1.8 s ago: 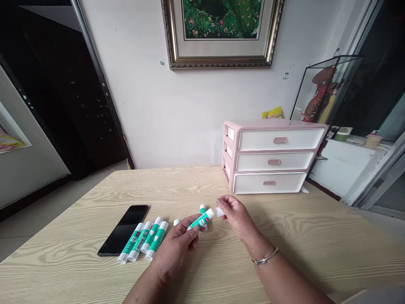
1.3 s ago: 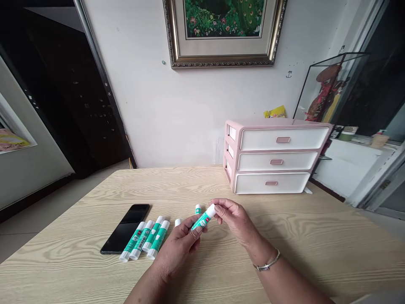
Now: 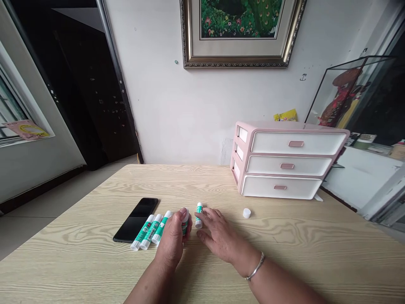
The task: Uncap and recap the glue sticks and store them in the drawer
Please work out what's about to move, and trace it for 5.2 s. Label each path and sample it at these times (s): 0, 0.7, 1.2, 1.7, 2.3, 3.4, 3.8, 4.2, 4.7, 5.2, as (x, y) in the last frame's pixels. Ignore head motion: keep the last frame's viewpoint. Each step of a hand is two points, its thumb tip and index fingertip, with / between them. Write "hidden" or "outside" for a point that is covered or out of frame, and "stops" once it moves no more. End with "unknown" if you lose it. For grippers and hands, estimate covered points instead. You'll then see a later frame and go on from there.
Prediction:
green and white glue stick: (185, 225) (195, 221) (190, 223) (184, 225) stops
green and white glue stick: (199, 215) (212, 217) (207, 214) (209, 224) (203, 223) (199, 217) (196, 212) (204, 223) (207, 224) (207, 226)
white glue stick cap: (185, 216) (195, 218) (191, 218) (187, 217) stops
white glue stick cap: (247, 213) (247, 213) (247, 213) (247, 213) hidden (224, 208) (219, 212) (216, 214) (218, 211) (213, 219)
left hand: (185, 208)/(190, 227) (192, 228)/(193, 229) (196, 226)/(200, 220) (212, 229)/(214, 220) (210, 227)/(211, 220) (204, 220)/(196, 213) (196, 214)/(191, 213) (206, 220)/(209, 215) (210, 230)/(212, 218) (208, 234)/(214, 225)
right hand: (199, 232)/(194, 216) (216, 220)/(214, 220) (212, 214)/(215, 216) (219, 211)/(218, 210) (247, 214)/(241, 210) (224, 205)/(222, 202) (220, 212)/(216, 206) (217, 214)/(212, 207) (219, 212)/(216, 207) (213, 219)/(207, 211)

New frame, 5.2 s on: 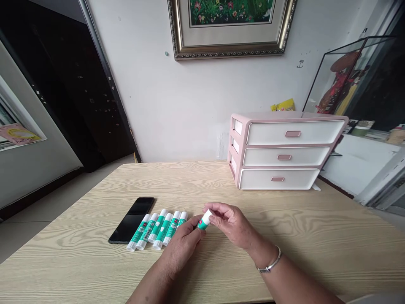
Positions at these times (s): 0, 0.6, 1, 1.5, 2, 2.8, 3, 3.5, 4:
green and white glue stick: (203, 223) (192, 230) (186, 231) (185, 230) (203, 218) (203, 225) (204, 225) (197, 229) (200, 226)
white glue stick cap: (208, 216) (195, 220) (187, 222) (185, 221) (205, 212) (197, 219) (197, 217) (190, 220) (193, 218)
left hand: (205, 231)/(211, 222) (193, 213)/(199, 236) (187, 215)/(193, 239) (185, 213)/(190, 237) (204, 218)/(212, 215) (205, 237)/(203, 254) (201, 244)/(199, 263) (199, 248)/(197, 264) (202, 254)/(206, 249)
right hand: (209, 216)/(203, 208) (210, 222)/(211, 196) (207, 222)/(204, 203) (207, 222)/(203, 206) (201, 223)/(200, 219) (206, 214)/(210, 222) (209, 212)/(211, 221) (204, 220)/(206, 226) (207, 219)/(209, 227)

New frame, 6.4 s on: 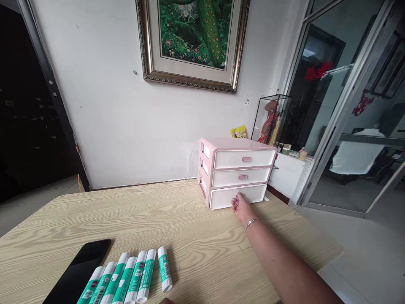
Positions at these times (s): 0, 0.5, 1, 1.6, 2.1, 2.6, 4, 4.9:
green and white glue stick: (147, 275) (147, 275) (147, 275) (147, 275) (145, 271) (165, 256) (186, 252) hidden
green and white glue stick: (165, 269) (165, 269) (165, 269) (165, 269) (156, 255) hidden hidden hidden
green and white glue stick: (135, 278) (135, 278) (135, 278) (135, 278) (133, 278) (159, 264) (182, 266) (233, 198)
white glue stick cap: (151, 254) (151, 254) (151, 254) (151, 254) (141, 257) (161, 251) (182, 254) hidden
white glue stick cap: (162, 252) (162, 252) (162, 252) (162, 252) (154, 252) hidden hidden hidden
white drawer with pink handle: (239, 197) (246, 205) (253, 212) stops
right hand: (237, 192)/(236, 197) (243, 201)/(243, 206) (242, 218)/(244, 221) (164, 281)/(165, 258) (140, 287)/(145, 256) (166, 274)/(162, 251) (202, 253)/(191, 250) (242, 192)/(239, 195)

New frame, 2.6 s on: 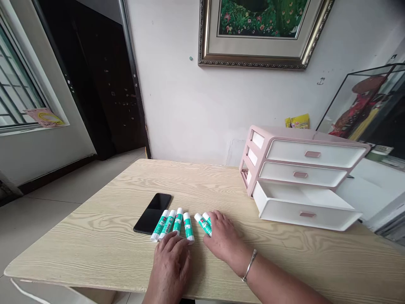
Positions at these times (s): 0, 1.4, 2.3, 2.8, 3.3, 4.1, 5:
green and white glue stick: (209, 221) (226, 226) hidden hidden hidden hidden hidden
green and white glue stick: (159, 225) (159, 225) (159, 225) (159, 225) (159, 225) (169, 221) (184, 228)
green and white glue stick: (168, 225) (168, 225) (168, 225) (168, 225) (168, 225) (176, 222) (192, 237)
green and white glue stick: (178, 222) (178, 222) (178, 222) (178, 222) (178, 222) (185, 222) (205, 214)
green and white glue stick: (188, 226) (188, 226) (188, 226) (188, 226) (188, 226) (192, 219) hidden
green and white glue stick: (204, 225) (222, 234) (281, 194) (275, 193) hidden hidden hidden
white glue stick cap: (206, 216) (222, 225) hidden hidden hidden hidden hidden
left hand: (185, 251)/(192, 241) (190, 255)/(193, 254) (190, 255)/(194, 256) (190, 254)/(194, 258) (182, 252)/(185, 241) (179, 242)/(183, 238) (189, 251)/(193, 245)
right hand: (209, 234)/(207, 217) (241, 232)/(231, 226) (295, 192)/(289, 193) (273, 177)/(275, 172) (248, 197)/(242, 197) (184, 230)/(181, 219) (209, 228)/(198, 221)

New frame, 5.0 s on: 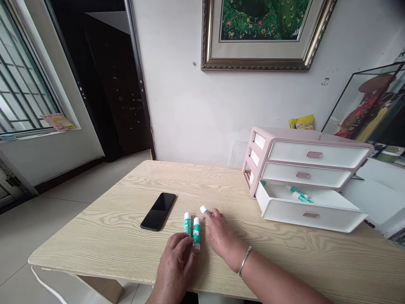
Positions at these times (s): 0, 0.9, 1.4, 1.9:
green and white glue stick: (208, 213) (282, 191) hidden hidden
left hand: (193, 247)/(196, 241) (186, 244)/(183, 235) (186, 243)/(187, 236) (185, 243)/(186, 237)
right hand: (212, 227)/(201, 220) (293, 195)/(279, 188) unknown

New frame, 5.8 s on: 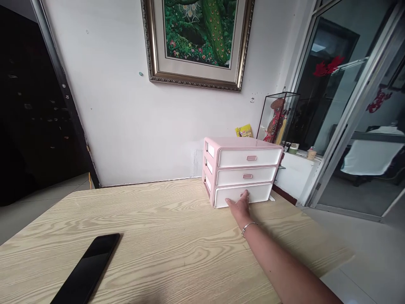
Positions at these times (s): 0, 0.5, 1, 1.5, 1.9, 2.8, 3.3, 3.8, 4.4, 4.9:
right hand: (228, 198)/(246, 189) (215, 220)/(220, 203) (186, 217)/(183, 185) (193, 200)/(194, 162) (189, 195)/(189, 164) (188, 195)/(187, 167) (190, 193)/(189, 163) (190, 194)/(189, 163) (195, 193)/(196, 165) (202, 206)/(200, 173)

